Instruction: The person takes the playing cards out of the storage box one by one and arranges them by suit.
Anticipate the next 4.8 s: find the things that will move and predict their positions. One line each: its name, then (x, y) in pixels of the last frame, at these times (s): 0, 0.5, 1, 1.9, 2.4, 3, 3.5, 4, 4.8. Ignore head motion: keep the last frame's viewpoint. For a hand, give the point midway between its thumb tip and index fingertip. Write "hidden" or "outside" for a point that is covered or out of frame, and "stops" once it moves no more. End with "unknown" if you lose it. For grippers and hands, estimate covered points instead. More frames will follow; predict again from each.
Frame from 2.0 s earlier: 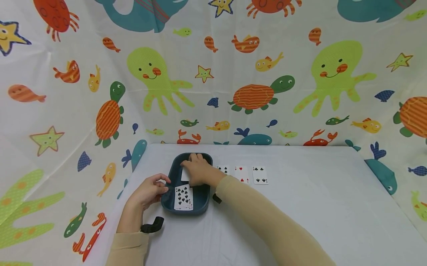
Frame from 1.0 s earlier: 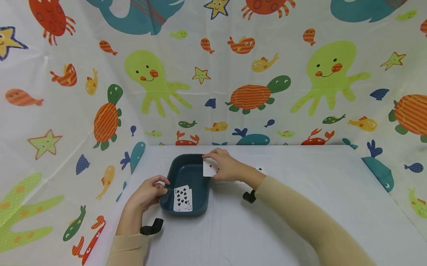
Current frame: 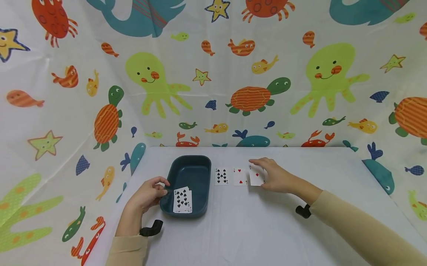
ace of diamonds playing card: (257, 175) (274, 177) stops
right hand: (251, 174) (269, 176) (271, 178) (259, 173) (238, 174) (203, 182) (183, 192) (175, 197) (174, 200)

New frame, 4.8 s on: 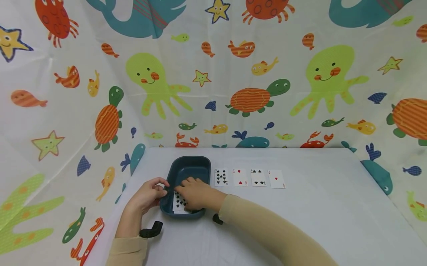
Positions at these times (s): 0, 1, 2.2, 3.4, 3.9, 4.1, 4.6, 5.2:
ten of spades playing card: (181, 200) (179, 195) (205, 184) (223, 199) stops
right hand: (175, 200) (173, 196) (198, 184) (219, 198) (217, 197) (215, 196) (207, 186) (184, 188)

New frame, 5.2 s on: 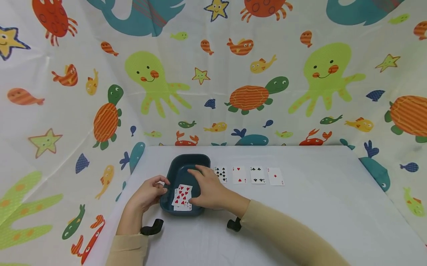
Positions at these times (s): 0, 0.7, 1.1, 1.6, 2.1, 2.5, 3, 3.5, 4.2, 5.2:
nine of hearts playing card: (182, 196) (178, 198) (178, 198) (178, 199) (177, 195) (177, 193) (188, 187) (207, 185) (234, 194) (240, 199)
right hand: (183, 186) (169, 192) (172, 197) (174, 197) (172, 195) (171, 194) (181, 188) (201, 185) (229, 194) (234, 193)

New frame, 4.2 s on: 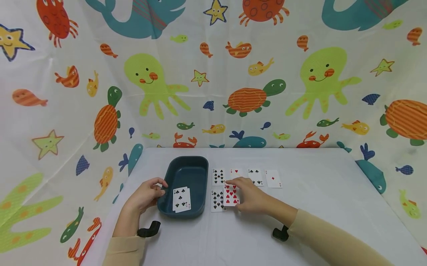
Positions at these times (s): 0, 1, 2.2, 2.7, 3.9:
right hand: (227, 195) (232, 194) (178, 194) (169, 194) (171, 199)

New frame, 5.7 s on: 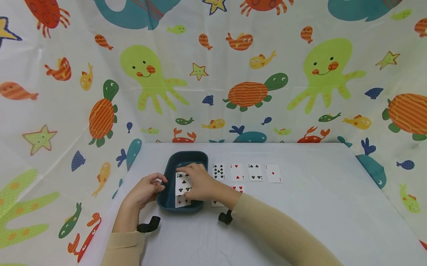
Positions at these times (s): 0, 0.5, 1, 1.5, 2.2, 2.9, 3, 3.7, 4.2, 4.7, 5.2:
five of clubs playing card: (184, 183) (201, 185) (224, 186) (244, 190) (258, 194) stops
right hand: (175, 183) (192, 184) (217, 187) (238, 190) (253, 194) (245, 191) (239, 191) (202, 190) (184, 187) (173, 190) (172, 193)

